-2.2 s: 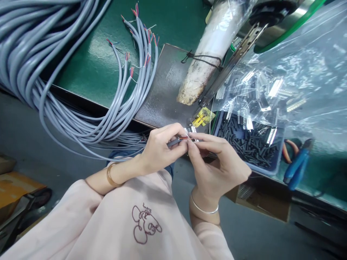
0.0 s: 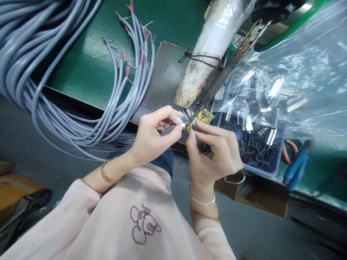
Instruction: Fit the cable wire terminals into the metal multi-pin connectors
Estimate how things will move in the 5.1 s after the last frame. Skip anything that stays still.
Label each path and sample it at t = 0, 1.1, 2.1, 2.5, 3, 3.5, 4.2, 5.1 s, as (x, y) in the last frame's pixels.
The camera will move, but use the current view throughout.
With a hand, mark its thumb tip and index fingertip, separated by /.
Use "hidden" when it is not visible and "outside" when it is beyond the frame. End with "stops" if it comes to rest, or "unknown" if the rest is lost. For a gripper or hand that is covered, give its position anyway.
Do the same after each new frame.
grey cable with coloured wires: (168, 129) (169, 128) (165, 141) (154, 159) (170, 163) (165, 146) (167, 135) (167, 133)
metal multi-pin connector: (189, 118) (190, 117) (184, 136) (182, 153) (183, 157) (183, 142) (185, 126) (187, 125)
thin solder wire: (194, 120) (194, 117) (207, 127) (194, 131) (192, 136) (210, 136) (203, 120) (202, 120)
left hand: (184, 126)/(178, 130) (179, 126)/(179, 132) (174, 142)/(173, 140) (177, 159)/(168, 146) (174, 164)/(178, 176) (186, 151)/(172, 141) (178, 133)/(178, 136) (179, 131)/(179, 133)
right hand: (190, 130)/(189, 137) (188, 127)/(189, 132) (191, 146)/(191, 150) (178, 153)/(181, 162) (184, 151)/(195, 162) (211, 153)/(219, 154) (189, 139)/(189, 147) (188, 136)/(187, 143)

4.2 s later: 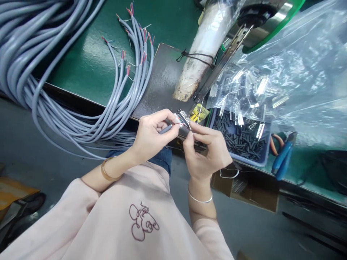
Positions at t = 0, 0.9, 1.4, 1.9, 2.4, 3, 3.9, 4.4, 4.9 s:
grey cable with coloured wires: (167, 129) (167, 126) (165, 139) (160, 142) (161, 142) (165, 125) (169, 141) (155, 150) (152, 143)
metal multi-pin connector: (184, 119) (185, 118) (184, 130) (180, 129) (180, 129) (184, 116) (188, 136) (177, 143) (175, 145)
thin solder wire: (200, 113) (199, 113) (201, 120) (198, 120) (199, 119) (199, 111) (210, 124) hidden hidden
left hand: (178, 126)/(177, 129) (178, 124)/(178, 126) (177, 147)/(171, 139) (178, 131)/(169, 132) (178, 133)/(170, 132) (177, 123)/(178, 126) (183, 142)/(180, 145) (162, 152)/(161, 146) (175, 149)/(172, 149)
right hand: (187, 132)/(187, 139) (186, 129)/(186, 135) (187, 139)/(189, 144) (185, 138)/(186, 139) (185, 137)/(187, 138) (187, 127)/(187, 130) (206, 134)/(204, 132) unknown

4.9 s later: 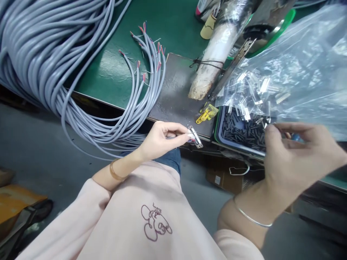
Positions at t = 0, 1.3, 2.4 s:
grey cable with coloured wires: (173, 137) (186, 142) (182, 120)
metal multi-pin connector: (195, 136) (207, 138) (199, 112)
left hand: (196, 140)/(192, 141) (200, 137)/(192, 135) (195, 117)/(191, 120)

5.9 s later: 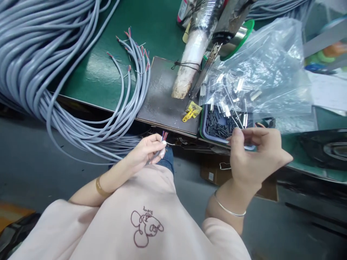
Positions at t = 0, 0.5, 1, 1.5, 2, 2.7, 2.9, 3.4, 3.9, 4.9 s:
grey cable with coloured wires: (159, 148) (170, 129) (179, 127) (177, 128) (177, 130) (179, 133) (178, 133) (177, 131) stops
metal multi-pin connector: hidden hidden (244, 122) (210, 127) (204, 120) (192, 123) (191, 123) (199, 121) (199, 126) (189, 128)
thin solder wire: (234, 116) (242, 111) (250, 106) (227, 107) (207, 107) (199, 109) (200, 109) (200, 109) (201, 115) hidden
left hand: (174, 142)/(162, 144) (185, 124)/(174, 125) (190, 127)/(182, 127) (188, 128)/(181, 125) (185, 133)/(184, 129) (185, 138)/(187, 135) (183, 138)/(188, 135) (184, 137)/(184, 133) (184, 136)/(183, 134) (184, 135)/(182, 133)

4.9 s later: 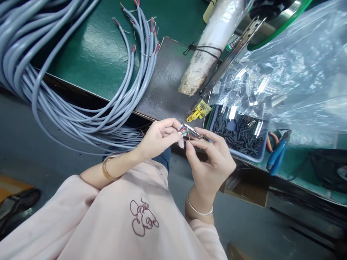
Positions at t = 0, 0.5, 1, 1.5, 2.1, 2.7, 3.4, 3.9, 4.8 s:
grey cable with coloured wires: (176, 134) (174, 134) (174, 137) (173, 138) (172, 136) (169, 139) (172, 135) (173, 138) (171, 135)
metal multi-pin connector: (191, 131) (215, 131) (196, 127) (189, 131) (188, 132) (193, 134) (201, 130) (192, 129) (184, 128)
left hand: (185, 139)/(182, 136) (181, 140)/(180, 135) (177, 142)/(180, 135) (178, 143)/(182, 136) (178, 142)/(177, 134) (176, 134)/(178, 136) (187, 141)/(177, 135) (185, 144)/(178, 139) (177, 142)/(179, 136)
right hand: (186, 141)/(186, 143) (212, 138)/(214, 140) (201, 134)/(202, 138) (194, 135)/(193, 138) (192, 138)/(193, 140) (196, 141)/(201, 143) (204, 136)/(209, 141) (198, 133)/(202, 139) (189, 134)/(190, 137)

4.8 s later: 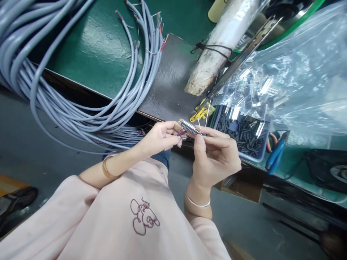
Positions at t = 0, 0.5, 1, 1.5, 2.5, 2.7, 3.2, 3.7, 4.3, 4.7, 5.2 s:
grey cable with coloured wires: (175, 135) (175, 134) (175, 135) (172, 136) (174, 139) (173, 140) (175, 134) (173, 123) (177, 116) stops
metal multi-pin connector: (189, 129) (189, 128) (209, 129) (188, 129) (191, 125) (192, 126) (202, 130) (194, 121) (197, 115) (199, 116) (198, 118)
thin solder wire: (208, 116) (207, 115) (216, 114) (203, 120) hidden hidden hidden (209, 113) (209, 108) stops
left hand: (181, 142)/(184, 136) (183, 137)/(182, 135) (181, 139)/(182, 136) (182, 143)/(175, 135) (181, 143)/(181, 141) (181, 143)/(181, 138) (197, 141)/(180, 138) (191, 124)/(180, 124) (194, 114)/(183, 117) (197, 112)/(186, 116) (195, 115)/(185, 119)
right hand: (194, 135)/(195, 138) (193, 136)/(193, 139) (210, 137)/(216, 140) (187, 138)/(188, 138) (187, 136)/(189, 134) (187, 137)/(187, 137) (196, 143)/(196, 142) (192, 134)/(195, 135) (197, 128)/(197, 129) (197, 127)/(199, 128) (197, 128)/(197, 131)

